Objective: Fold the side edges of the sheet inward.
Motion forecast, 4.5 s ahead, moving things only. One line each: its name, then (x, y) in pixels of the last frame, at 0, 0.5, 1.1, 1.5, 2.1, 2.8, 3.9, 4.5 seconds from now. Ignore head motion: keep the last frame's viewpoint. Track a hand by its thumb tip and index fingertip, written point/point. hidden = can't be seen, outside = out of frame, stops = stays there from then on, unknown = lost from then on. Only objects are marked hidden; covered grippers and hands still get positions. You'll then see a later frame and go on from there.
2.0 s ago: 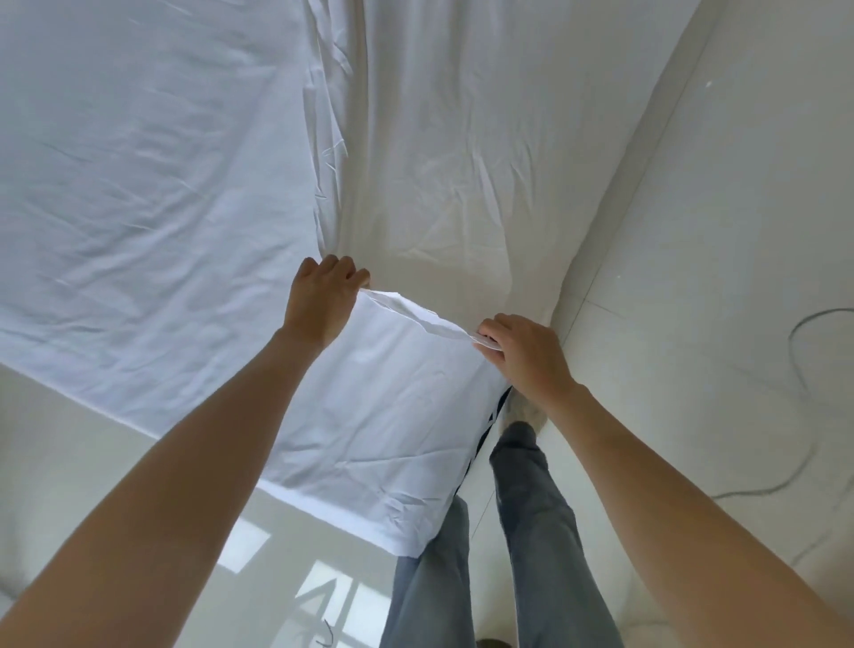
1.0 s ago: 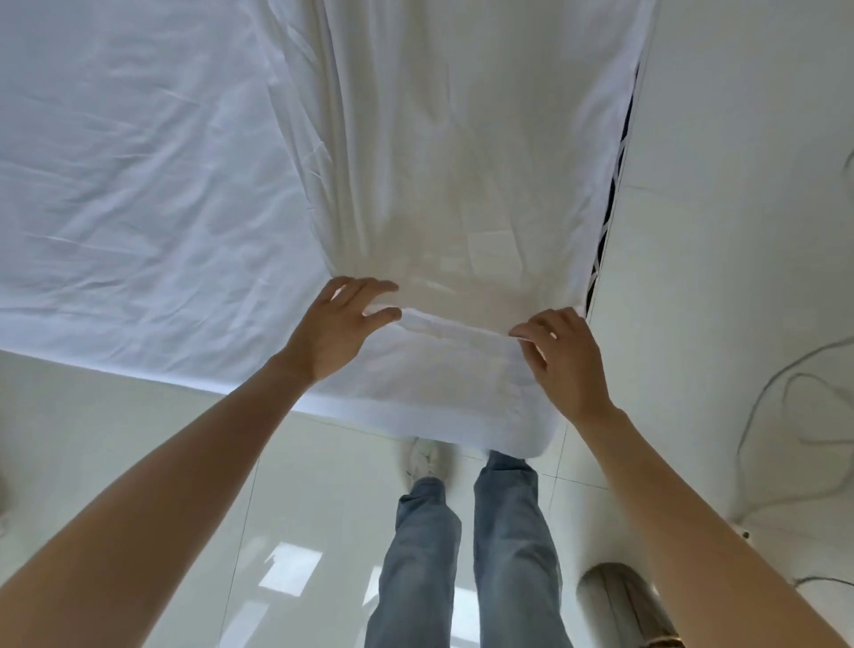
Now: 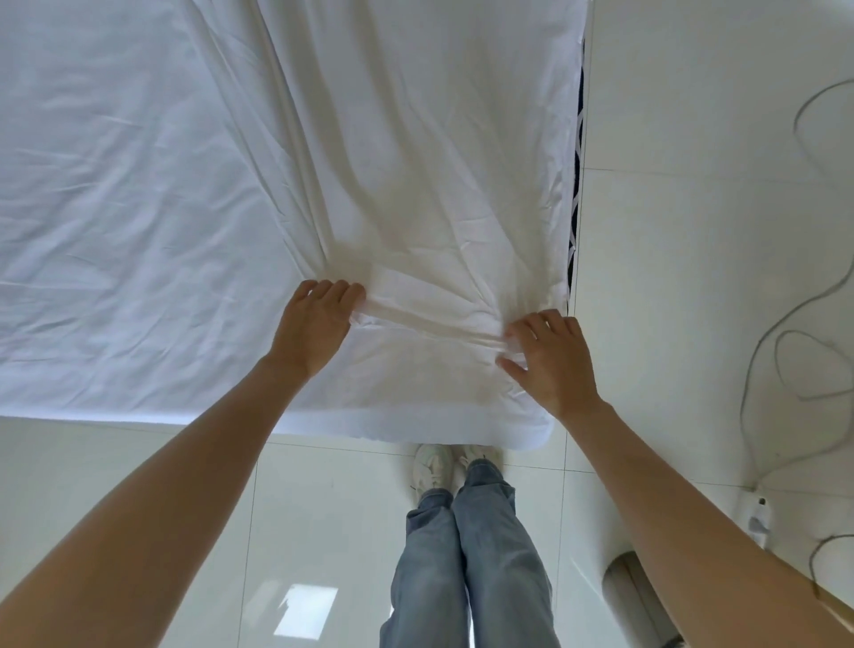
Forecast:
white bed sheet: (314, 200) (304, 204) (324, 252) (306, 291) (298, 267) (298, 267) (182, 133) (34, 144)
left hand: (334, 316)/(347, 306) (357, 341)/(352, 341) (365, 446)/(359, 450) (336, 546)/(326, 553) (340, 491)/(356, 468) (354, 445)/(358, 439) (134, 142)/(149, 129) outside
right hand: (504, 361)/(518, 341) (561, 374)/(548, 363) (547, 470)/(533, 455) (559, 544)/(536, 534) (521, 490)/(522, 460) (558, 438)/(562, 423) (199, 221)/(202, 194) outside

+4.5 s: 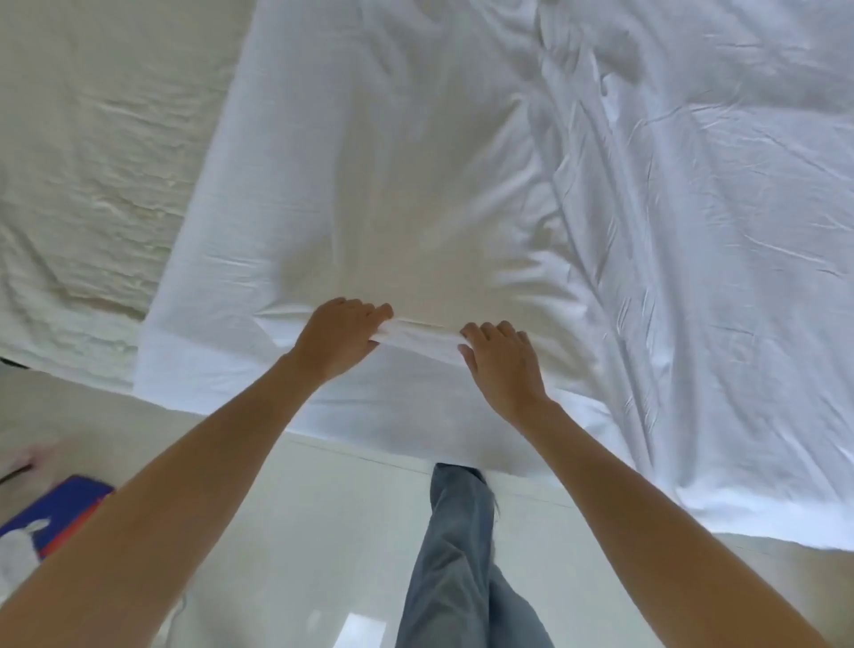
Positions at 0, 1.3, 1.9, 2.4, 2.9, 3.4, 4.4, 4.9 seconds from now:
white bed sheet: (520, 254) (301, 269) (209, 267) (201, 268) (229, 298) (267, 347) (475, 236) (475, 236)
left hand: (367, 354)/(375, 325) (183, 365)/(178, 370) (128, 409)/(130, 408) (121, 407)/(125, 408) (126, 428)/(119, 411) (173, 435)/(151, 415) (123, 457)/(123, 443) (150, 293)/(155, 293)
right hand: (464, 341)/(465, 333) (226, 321)/(202, 294) (151, 336)/(141, 341) (133, 337)/(141, 342) (197, 398)/(187, 387) (227, 442)/(205, 421) (214, 445)/(203, 433) (180, 247)/(185, 243)

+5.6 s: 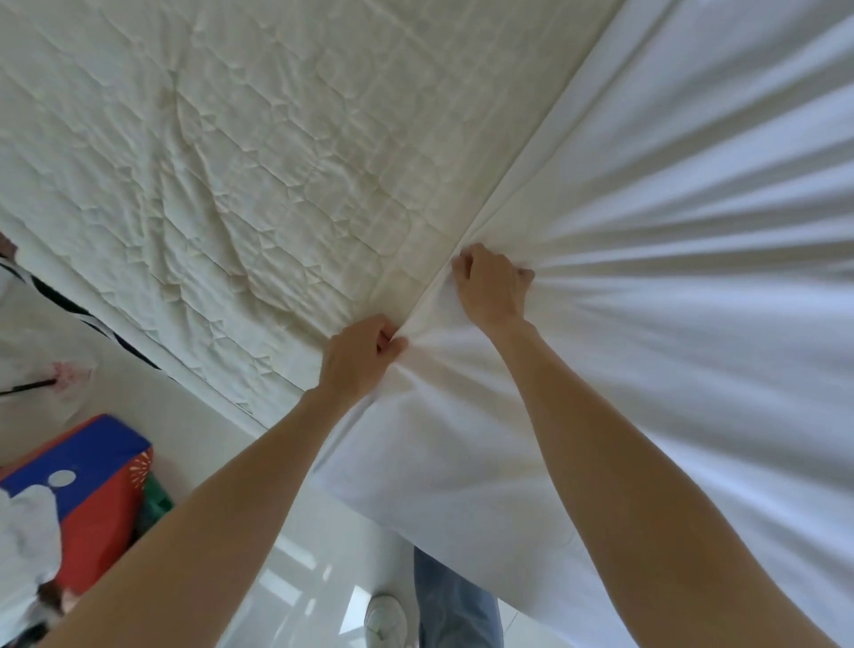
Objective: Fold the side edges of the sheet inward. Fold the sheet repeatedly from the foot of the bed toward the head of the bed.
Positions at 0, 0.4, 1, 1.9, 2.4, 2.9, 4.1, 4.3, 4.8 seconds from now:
white bed sheet: (654, 321) (639, 407) (772, 375) (753, 156) (786, 138) (756, 77) (813, 63) (836, 42) (836, 43)
left hand: (403, 332)/(391, 340) (364, 420)/(348, 425) (437, 296)/(436, 285) (612, 62)/(598, 74) (635, 5)/outside (634, 7)/outside outside outside outside
right hand: (465, 251)/(466, 266) (455, 407)/(455, 379) (551, 347)/(547, 320) (665, 11)/(654, 26) outside outside outside outside outside

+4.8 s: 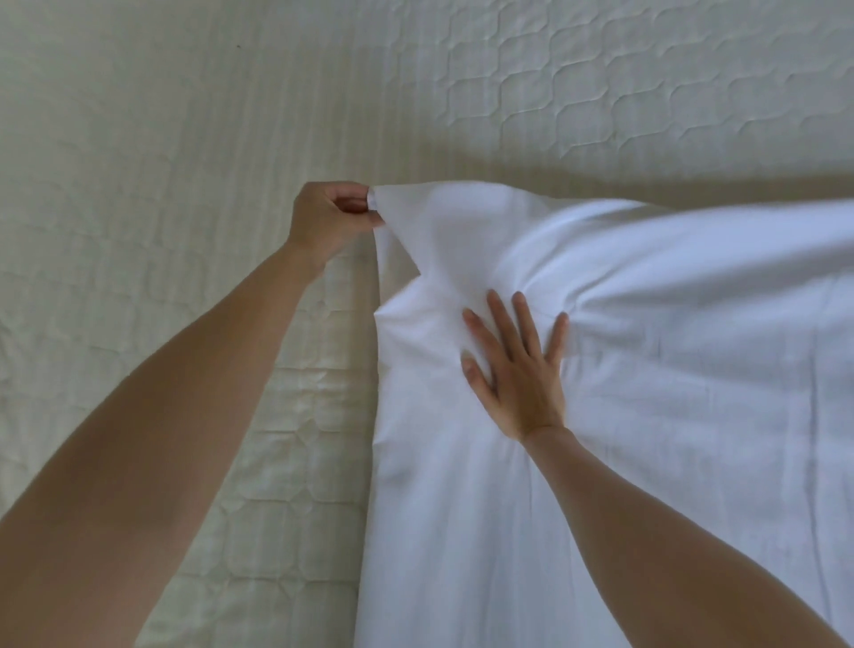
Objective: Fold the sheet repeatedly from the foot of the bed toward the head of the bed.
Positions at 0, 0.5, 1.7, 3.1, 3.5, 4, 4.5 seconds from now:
white bed sheet: (614, 414) (615, 412) (640, 623) outside outside outside outside
left hand: (385, 228)/(381, 201) (392, 211)/(384, 218) (415, 468)/(398, 452) outside outside unknown
right hand: (469, 355)/(472, 310) (474, 354)/(481, 309) (540, 386)/(536, 313) outside outside unknown

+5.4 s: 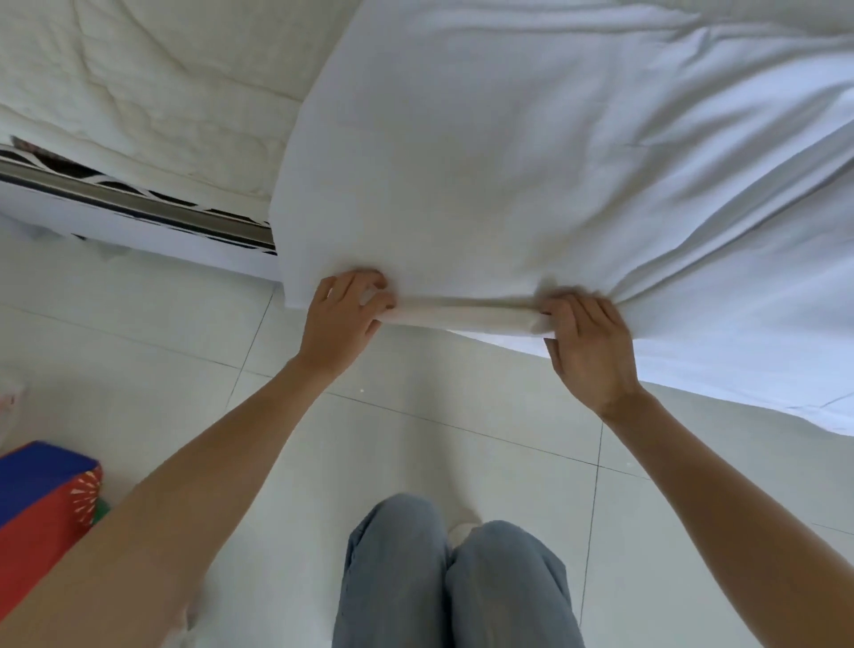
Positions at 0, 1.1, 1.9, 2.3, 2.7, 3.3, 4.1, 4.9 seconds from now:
white bed sheet: (560, 187) (830, 182) outside outside outside outside outside outside
left hand: (373, 312)/(387, 300) (642, 228)/(645, 216) outside outside outside outside outside outside
right hand: (559, 326)/(552, 307) (808, 304)/(786, 281) outside outside outside outside outside outside

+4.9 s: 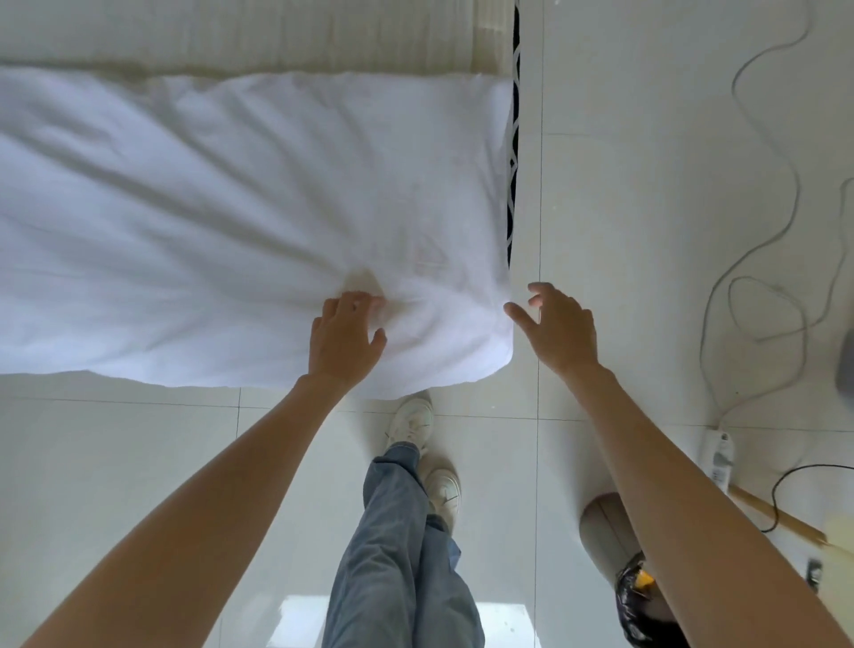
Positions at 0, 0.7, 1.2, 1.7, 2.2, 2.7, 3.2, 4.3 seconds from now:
white bed sheet: (267, 227) (263, 169) (272, 149) (322, 128) (346, 133) (351, 123) (335, 109) (337, 103)
left hand: (378, 327)/(377, 298) (365, 94)/(353, 58) (407, 88)/(405, 63) (398, 26)/(396, 26) outside outside outside (448, 203)/(456, 189)
right hand: (510, 301)/(530, 290) (464, 89)/(480, 81) (486, 89)/(512, 67) (512, 33)/(521, 28) outside (483, 37)/(494, 54) outside (544, 195)/(557, 185)

